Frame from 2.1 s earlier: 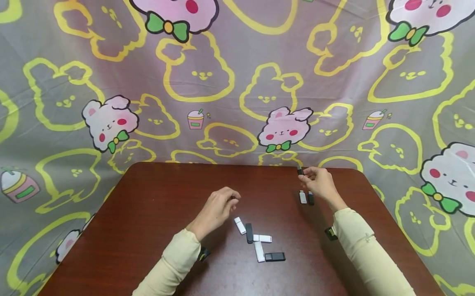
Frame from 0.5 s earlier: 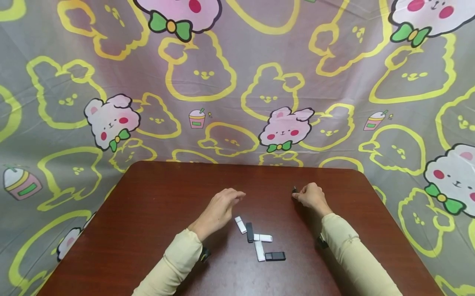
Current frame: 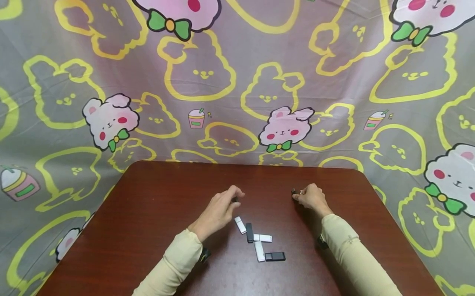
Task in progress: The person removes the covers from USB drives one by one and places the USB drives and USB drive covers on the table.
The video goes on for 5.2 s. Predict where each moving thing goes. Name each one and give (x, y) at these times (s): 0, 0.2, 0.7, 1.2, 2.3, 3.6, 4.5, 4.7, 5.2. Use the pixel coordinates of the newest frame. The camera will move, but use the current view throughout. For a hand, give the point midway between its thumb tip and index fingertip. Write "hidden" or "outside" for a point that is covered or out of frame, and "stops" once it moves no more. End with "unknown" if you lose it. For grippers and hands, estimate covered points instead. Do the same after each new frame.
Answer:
black USB drive cap: (235, 200) (236, 200) (237, 201) (241, 203) (242, 183) (237, 189) stops
left hand: (241, 200) (240, 202) (242, 205) (245, 205) (243, 185) (240, 191) (238, 187) (233, 179) (223, 184)
right hand: (297, 200) (298, 201) (301, 197) (297, 204) (293, 182) (277, 188) (276, 199) stops

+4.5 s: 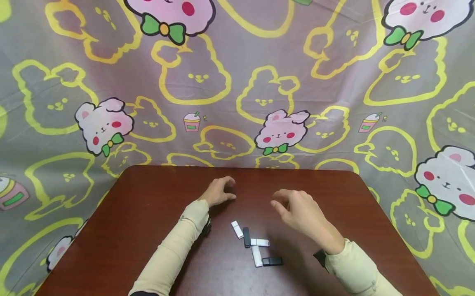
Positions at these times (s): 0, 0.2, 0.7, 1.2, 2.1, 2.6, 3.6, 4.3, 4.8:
left hand: (234, 191) (229, 182) (219, 188) (214, 200) (215, 206) (216, 207) (216, 209) stops
right hand: (273, 203) (274, 202) (272, 203) (271, 207) (259, 214) (255, 225) (257, 242) stops

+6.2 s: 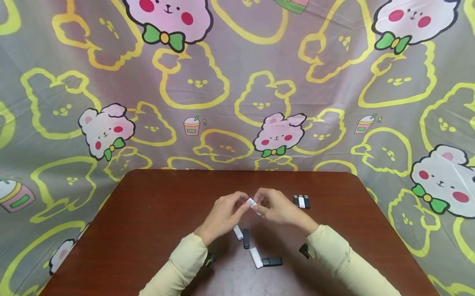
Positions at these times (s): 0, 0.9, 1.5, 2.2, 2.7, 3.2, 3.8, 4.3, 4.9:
white USB drive: (257, 209) (254, 212) (254, 213) (251, 213) (261, 203) (270, 184) (288, 170) (290, 178) (288, 192)
white USB drive cap: (250, 201) hidden hidden hidden (232, 194) hidden hidden hidden (230, 200)
left hand: (250, 203) (252, 213) (251, 215) (249, 215) (237, 199) (237, 196) (234, 208) (236, 207) (234, 203)
right hand: (254, 209) (248, 221) (247, 222) (245, 222) (255, 204) (270, 191) (287, 176) (291, 185) (288, 198)

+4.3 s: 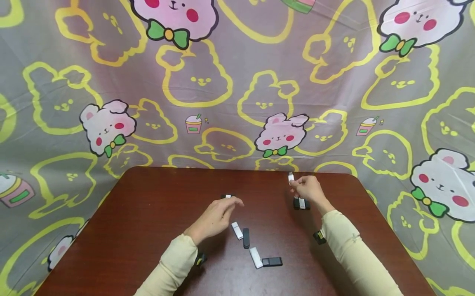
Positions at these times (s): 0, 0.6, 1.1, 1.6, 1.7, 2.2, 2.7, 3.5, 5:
white USB drive: (291, 178) (288, 192) (288, 198) (291, 200) stops
white USB drive cap: hidden (231, 200) (233, 199) (236, 201) (236, 201) (234, 202) (236, 197) (241, 188) (238, 196)
left hand: (238, 206) (235, 202) (238, 200) (238, 203) (238, 203) (237, 203) (237, 199) (242, 190) (239, 199)
right hand: (292, 185) (289, 198) (289, 204) (293, 208) (293, 207) (294, 206) (295, 198) (284, 190) (275, 208)

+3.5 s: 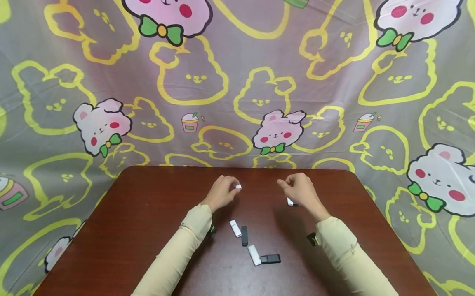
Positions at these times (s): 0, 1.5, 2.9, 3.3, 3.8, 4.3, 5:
white USB drive cap: (238, 187) (236, 195) stops
black USB drive: (274, 258) (274, 258) (271, 259) (269, 259) (271, 240) (271, 210) (264, 199)
black USB drive cap: (263, 259) (263, 259) (263, 260) (262, 259) (264, 237) (265, 205) (257, 193)
left hand: (239, 188) (236, 197) (218, 207) (224, 220) (229, 225) (238, 217) (248, 202)
right hand: (281, 188) (272, 206) (267, 250) (268, 258) (270, 243) (269, 216) (261, 204)

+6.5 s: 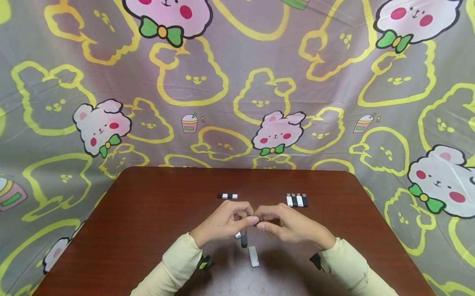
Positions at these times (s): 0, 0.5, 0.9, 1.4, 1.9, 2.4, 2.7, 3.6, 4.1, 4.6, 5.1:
black USB drive: (262, 220) (262, 221) (261, 224) (264, 204) (278, 173) (280, 180) (281, 187) (281, 198) stops
black USB drive cap: hidden hidden hidden hidden hidden (241, 205) (242, 205) (243, 209) (241, 206) (238, 190) (243, 186)
left hand: (256, 223) (254, 222) (254, 216) (249, 203) (246, 207) (246, 205) (243, 208) (245, 212) (243, 208) (239, 192) (243, 188)
right hand: (255, 228) (256, 229) (258, 226) (268, 213) (279, 184) (282, 188) (282, 194) (284, 206) (288, 204) (291, 190) (282, 191)

